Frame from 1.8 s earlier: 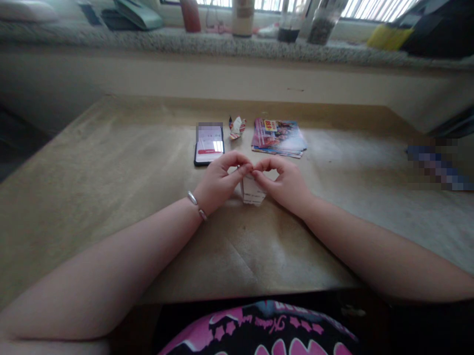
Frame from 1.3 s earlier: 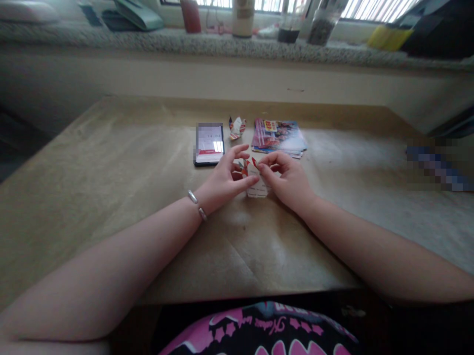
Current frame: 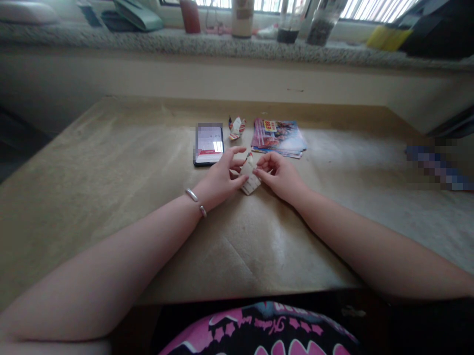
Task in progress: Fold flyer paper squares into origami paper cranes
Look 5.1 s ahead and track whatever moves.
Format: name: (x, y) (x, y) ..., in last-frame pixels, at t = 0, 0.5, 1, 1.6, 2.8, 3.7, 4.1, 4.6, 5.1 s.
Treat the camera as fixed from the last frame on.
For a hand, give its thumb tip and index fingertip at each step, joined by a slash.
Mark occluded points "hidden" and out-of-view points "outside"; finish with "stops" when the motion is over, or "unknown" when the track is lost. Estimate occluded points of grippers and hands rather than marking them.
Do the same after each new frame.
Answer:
left hand: (248, 179)/(246, 153) (247, 182)/(249, 170) (244, 183)/(240, 180) (244, 181)/(240, 170) (243, 181)/(245, 164) (244, 181)/(245, 175) (243, 180)/(243, 176) (242, 176)/(242, 176) (242, 178)/(246, 180)
right hand: (254, 172)/(258, 167) (248, 182)/(251, 172) (255, 181)/(255, 173) (254, 180)/(255, 172) (254, 179)/(254, 171) (257, 176)/(259, 177) (254, 181)/(257, 180) (254, 177)/(259, 180) (258, 179)/(251, 182)

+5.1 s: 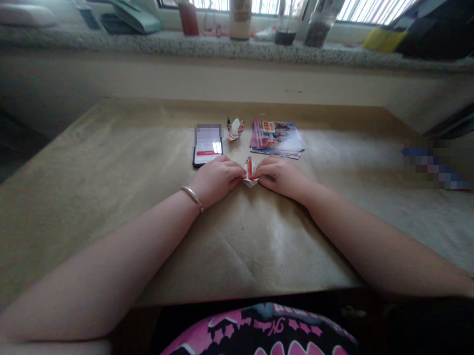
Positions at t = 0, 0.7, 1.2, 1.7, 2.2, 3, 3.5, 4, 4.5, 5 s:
right hand: (257, 180)/(249, 182) (262, 181)/(253, 185) (268, 181)/(261, 185) (265, 176)/(263, 179) (256, 186)/(249, 178) (257, 185)/(256, 179) (258, 184)/(258, 183) (258, 185)/(256, 173) (260, 178)/(262, 177) (261, 175)/(258, 170)

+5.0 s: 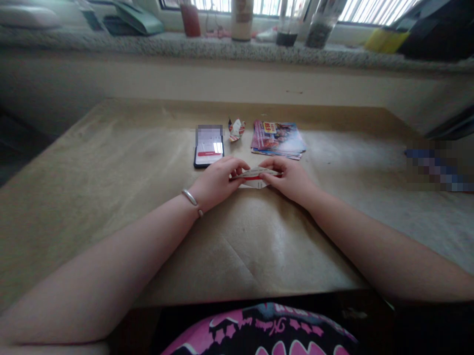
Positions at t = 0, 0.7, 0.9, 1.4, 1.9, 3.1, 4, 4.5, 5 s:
left hand: (242, 179)/(247, 174) (245, 185)/(246, 186) (245, 184)/(246, 187) (248, 191)/(255, 193) (245, 186)/(249, 187) (241, 176)/(246, 164) (243, 176)/(245, 178) (242, 178)/(244, 180) (237, 179)/(244, 181)
right hand: (262, 176)/(259, 171) (262, 190)/(260, 190) (264, 184)/(257, 187) (261, 181)/(258, 178) (263, 179)/(261, 175) (260, 179)/(265, 181) (260, 176)/(252, 178) (259, 177)/(253, 179) (262, 177)/(256, 181)

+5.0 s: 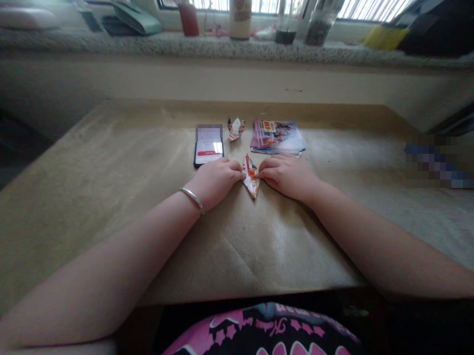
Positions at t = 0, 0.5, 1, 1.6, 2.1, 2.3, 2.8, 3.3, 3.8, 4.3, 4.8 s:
left hand: (237, 178)/(244, 180) (234, 180)/(242, 182) (241, 182)/(241, 183) (247, 188)/(255, 185) (246, 193)/(255, 177) (244, 186)/(251, 180) (237, 181)/(234, 183) (234, 180)/(239, 181) (228, 179)/(226, 182) (227, 173)/(224, 177) (245, 181)/(250, 181)
right hand: (262, 176)/(256, 180) (268, 177)/(262, 181) (253, 195)/(260, 179) (262, 184)/(258, 175) (269, 177)/(258, 180) (275, 176)/(267, 180) (285, 174)/(279, 178) (262, 184)/(253, 181) (263, 182)/(255, 183) (263, 183)/(255, 184) (259, 180)/(257, 182)

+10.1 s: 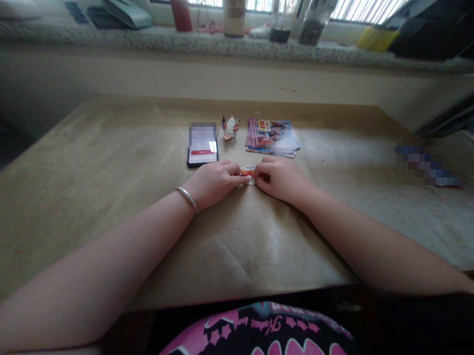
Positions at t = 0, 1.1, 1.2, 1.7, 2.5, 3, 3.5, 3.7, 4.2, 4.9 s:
left hand: (240, 182)/(248, 181) (240, 182)/(244, 182) (240, 182)/(244, 183) (239, 182)/(242, 183) (232, 181)/(232, 185) (240, 188)/(245, 181) (231, 183)/(234, 186) (230, 183)/(233, 184) (241, 190)/(248, 183) (244, 189)/(247, 185)
right hand: (258, 178)/(256, 180) (257, 179)/(251, 180) (258, 179)/(252, 181) (262, 178)/(254, 181) (272, 179)/(264, 182) (271, 179)/(265, 183) (272, 179)/(266, 183) (272, 179)/(265, 183) (269, 175)/(262, 172) (267, 179)/(252, 177)

